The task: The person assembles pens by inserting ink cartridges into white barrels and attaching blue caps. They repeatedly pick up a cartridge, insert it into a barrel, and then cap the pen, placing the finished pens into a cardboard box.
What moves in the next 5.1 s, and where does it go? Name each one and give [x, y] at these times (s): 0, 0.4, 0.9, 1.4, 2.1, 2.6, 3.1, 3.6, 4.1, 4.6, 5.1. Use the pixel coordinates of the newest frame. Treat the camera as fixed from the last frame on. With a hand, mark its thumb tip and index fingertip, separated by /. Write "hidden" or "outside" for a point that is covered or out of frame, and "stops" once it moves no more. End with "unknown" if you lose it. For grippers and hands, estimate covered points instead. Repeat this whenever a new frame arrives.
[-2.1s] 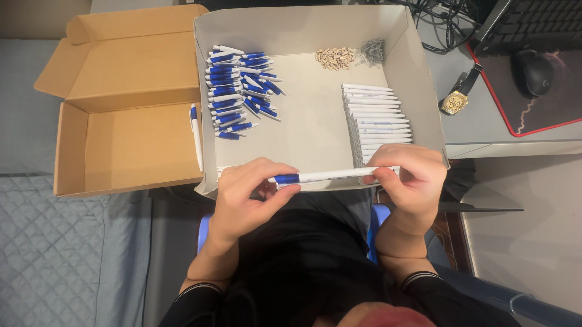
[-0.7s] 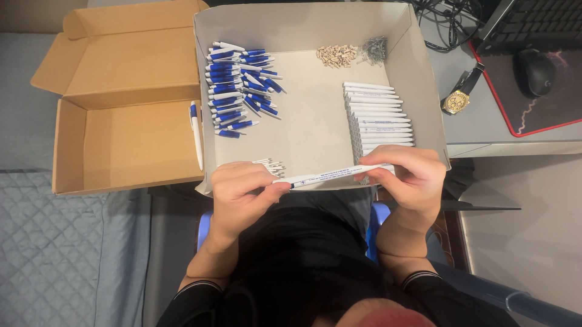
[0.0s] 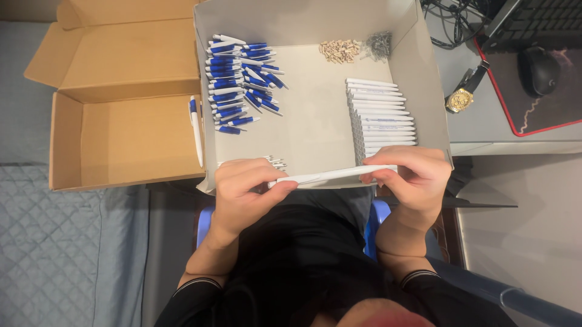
white pen with blue grip: [332, 174] [333, 171] [333, 171] [223, 178] [160, 120] [197, 136] [192, 131] stops
left hand: [294, 178]/[285, 185] [297, 180]/[291, 176] [293, 182]/[289, 171] [186, 186]/[184, 169] [159, 115]/[149, 104] [187, 120]/[190, 118] [192, 99]/[199, 92] [249, 158]/[246, 157] [245, 156]/[242, 165] [248, 154]/[241, 165] [285, 138]/[278, 136]
right hand: [374, 172]/[366, 165] [375, 167]/[366, 163] [367, 167]/[364, 168] [361, 164]/[356, 171] [366, 160]/[367, 180] [366, 164]/[366, 182] [379, 141]/[384, 148] [380, 55]/[381, 61] [371, 52]/[376, 55] [378, 41]/[380, 40] [346, 87]/[354, 87]

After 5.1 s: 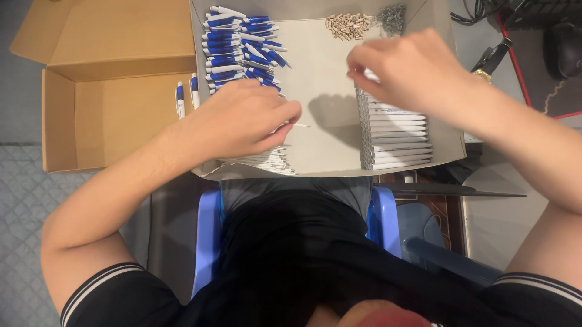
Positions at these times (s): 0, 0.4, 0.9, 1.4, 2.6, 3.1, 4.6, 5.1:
thin white ink cartridge: [291, 124] [307, 121] [310, 125] hidden [300, 138] [296, 139] [310, 137] hidden
small metal spring: hidden [333, 113] [325, 124] hidden [310, 138] [305, 140] [318, 137] hidden
white pen barrel: [382, 61] [382, 61] [382, 61] [382, 61] [382, 61] [378, 61] [355, 145] [325, 159]
left hand: [287, 122]/[280, 120] [301, 118]/[294, 118] [301, 119]/[291, 122] [297, 121]/[301, 134] [286, 130]/[282, 134] [274, 133]/[268, 139] [302, 133]/[295, 130] [321, 156]/[304, 152]
right hand: [353, 68]/[362, 67] [343, 108]/[341, 111] [336, 121]/[336, 122] [323, 137]/[343, 137] [385, 47]/[387, 50] [379, 56]/[389, 57] [338, 142]/[370, 135] [331, 160]/[359, 148]

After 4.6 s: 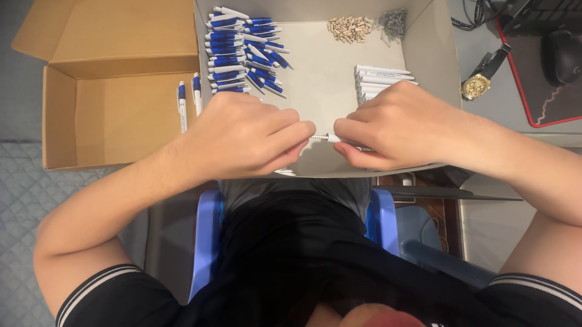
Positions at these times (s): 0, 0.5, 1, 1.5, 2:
white pen barrel: [359, 144] [329, 157] [325, 156] [319, 154] hidden
left hand: [304, 133]/[297, 130] [322, 156]/[305, 152] [320, 155]/[296, 153] [318, 148]/[296, 151] [310, 135]/[300, 144]
right hand: [339, 143]/[370, 137] [332, 160]/[360, 149] [347, 93]/[376, 93] [373, 18]/[388, 25] [345, 34]/[349, 32]

